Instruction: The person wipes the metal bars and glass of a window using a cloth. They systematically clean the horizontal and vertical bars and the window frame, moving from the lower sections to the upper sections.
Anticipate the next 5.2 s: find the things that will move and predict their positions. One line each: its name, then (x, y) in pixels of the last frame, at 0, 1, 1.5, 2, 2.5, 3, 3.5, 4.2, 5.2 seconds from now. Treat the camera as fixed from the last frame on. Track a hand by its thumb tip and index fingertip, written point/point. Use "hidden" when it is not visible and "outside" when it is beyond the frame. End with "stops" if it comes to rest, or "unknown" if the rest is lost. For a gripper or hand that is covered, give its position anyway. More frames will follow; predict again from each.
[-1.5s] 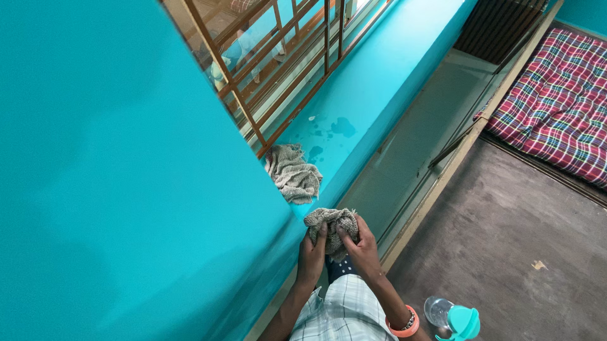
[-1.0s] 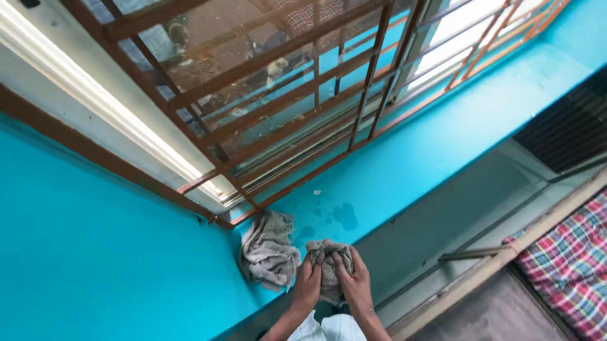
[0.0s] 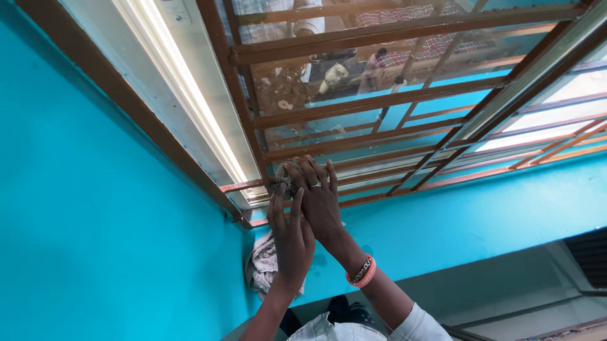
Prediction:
grey knitted cloth: (287, 178) (448, 164) (363, 178) (327, 211) (340, 206) (389, 167) (313, 178) (383, 214) (379, 220)
left hand: (304, 215)/(300, 191) (419, 174)/(432, 153) (356, 187)/(355, 164) (319, 225)/(314, 208) (324, 215)/(314, 184) (362, 185)/(377, 151) (309, 201)/(300, 184) (389, 229)/(389, 216) (373, 217)/(374, 205)
right hand: (287, 196)/(287, 163) (472, 173)/(473, 153) (364, 187)/(365, 162) (348, 221)/(338, 185) (390, 224)/(398, 176) (402, 174)/(407, 147) (312, 201)/(308, 176) (387, 201)/(368, 160) (378, 245)/(367, 219)

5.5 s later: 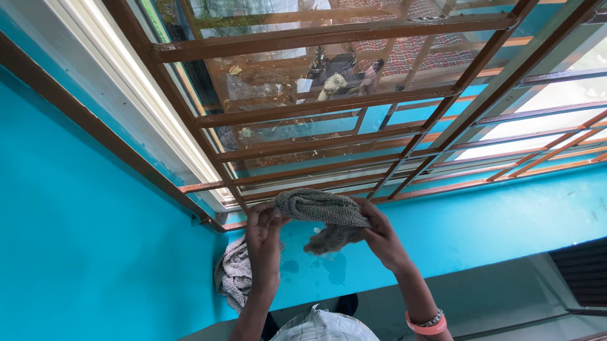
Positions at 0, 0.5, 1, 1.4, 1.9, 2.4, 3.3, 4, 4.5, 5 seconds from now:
grey knitted cloth: (324, 214) (319, 187) (333, 170) (325, 163) (264, 171) (369, 160) (253, 196) (373, 181) (294, 204) (285, 207)
left hand: (279, 214)/(276, 204) (301, 209)/(294, 178) (324, 191)/(314, 160) (318, 195)/(320, 167) (268, 196)/(263, 172) (364, 186)/(367, 164) (257, 221)/(248, 197) (363, 203)/(371, 184) (289, 227)/(289, 201) (293, 234)/(290, 214)
right hand: (357, 230)/(351, 199) (347, 201)/(337, 164) (356, 183)/(350, 159) (327, 192)/(329, 154) (283, 195)/(274, 163) (367, 182)/(381, 157) (263, 216)/(261, 188) (374, 202)/(384, 182) (301, 216)/(300, 194) (305, 225)/(296, 202)

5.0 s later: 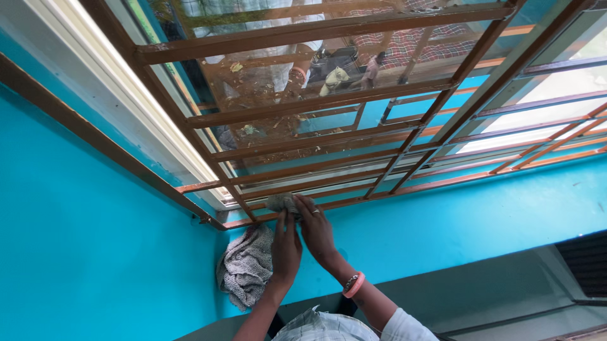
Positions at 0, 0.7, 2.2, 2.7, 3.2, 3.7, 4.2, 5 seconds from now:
grey knitted cloth: (285, 205) (370, 189) (239, 209) (240, 207) (247, 214) (245, 215) (241, 227) (252, 225)
left hand: (294, 231)/(290, 211) (362, 211)/(367, 190) (249, 217)/(227, 202) (248, 217)/(227, 208) (249, 228)/(234, 213) (245, 233)/(233, 222) (248, 234)/(236, 225) (257, 236)/(243, 219)
right hand: (305, 222)/(296, 199) (368, 205)/(377, 184) (252, 214)/(240, 200) (244, 215)/(245, 206) (252, 235)/(240, 226) (248, 225)/(256, 214) (250, 238)/(241, 226) (265, 238)/(257, 225)

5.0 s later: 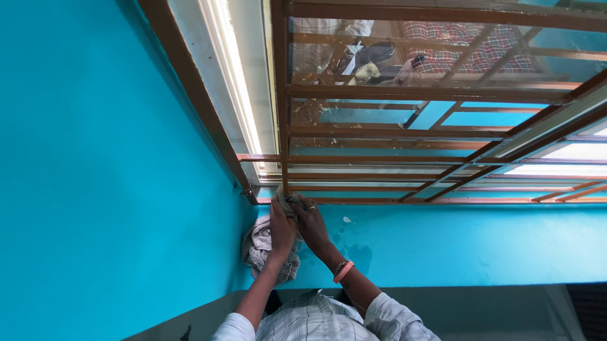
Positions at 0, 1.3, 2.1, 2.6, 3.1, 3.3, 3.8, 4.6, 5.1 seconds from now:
grey knitted cloth: (286, 202) (300, 197) (344, 196) (358, 201) (402, 193) (407, 185) (425, 179) (418, 172) (438, 159)
left hand: (289, 214)/(279, 194) (309, 219)/(298, 194) (348, 219)/(344, 200) (358, 223)/(355, 201) (393, 210)/(393, 184) (401, 205)/(399, 179) (418, 205)/(419, 180) (423, 193)/(412, 164) (427, 188)/(415, 154)
right hand: (297, 217)/(292, 202) (299, 200)/(305, 197) (347, 201)/(347, 195) (366, 209)/(362, 193) (396, 206)/(406, 190) (401, 199)/(412, 184) (419, 198)/(431, 180) (412, 182)/(429, 160) (416, 172)/(444, 147)

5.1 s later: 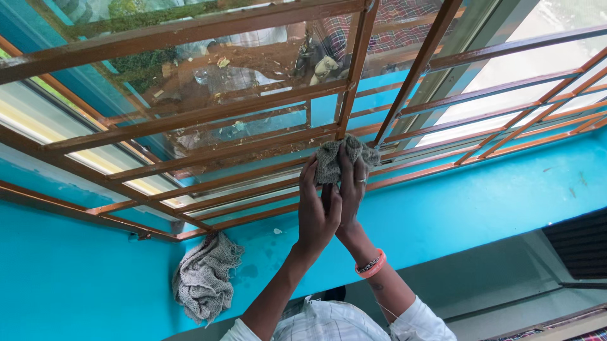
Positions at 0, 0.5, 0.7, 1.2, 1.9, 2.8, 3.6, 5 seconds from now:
grey knitted cloth: (340, 159) (276, 178) (323, 154) (235, 163) (327, 144) (379, 148) (384, 151) (127, 130)
left hand: (336, 190)/(316, 160) (289, 208)/(260, 185) (320, 194)/(301, 161) (233, 202)/(211, 181) (330, 180)/(322, 151) (365, 179)/(360, 151) (378, 175)/(375, 147) (115, 157)/(103, 128)
right hand: (325, 176)/(344, 147) (278, 205)/(265, 179) (310, 175)/(324, 146) (232, 187)/(231, 147) (324, 166)/(326, 131) (362, 165)/(380, 140) (374, 167)/(389, 147) (130, 162)/(114, 128)

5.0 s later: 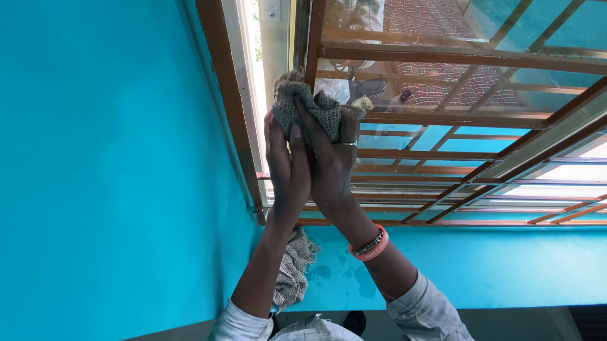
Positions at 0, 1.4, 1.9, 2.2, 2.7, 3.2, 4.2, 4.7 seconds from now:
grey knitted cloth: (308, 110) (281, 193) (265, 202) (254, 164) (268, 186) (272, 216) (274, 225) (281, 220)
left hand: (295, 129)/(287, 106) (293, 209)/(291, 193) (278, 226)/(260, 205) (258, 203)/(239, 182) (271, 214)/(260, 195) (274, 231)/(270, 224) (276, 234)/(257, 227) (297, 236)/(286, 224)
right hand: (297, 136)/(304, 107) (288, 218)/(287, 202) (269, 222)/(270, 198) (250, 192)/(246, 169) (264, 210)/(261, 188) (269, 239)/(275, 238) (274, 241)/(273, 223) (279, 238)/(281, 226)

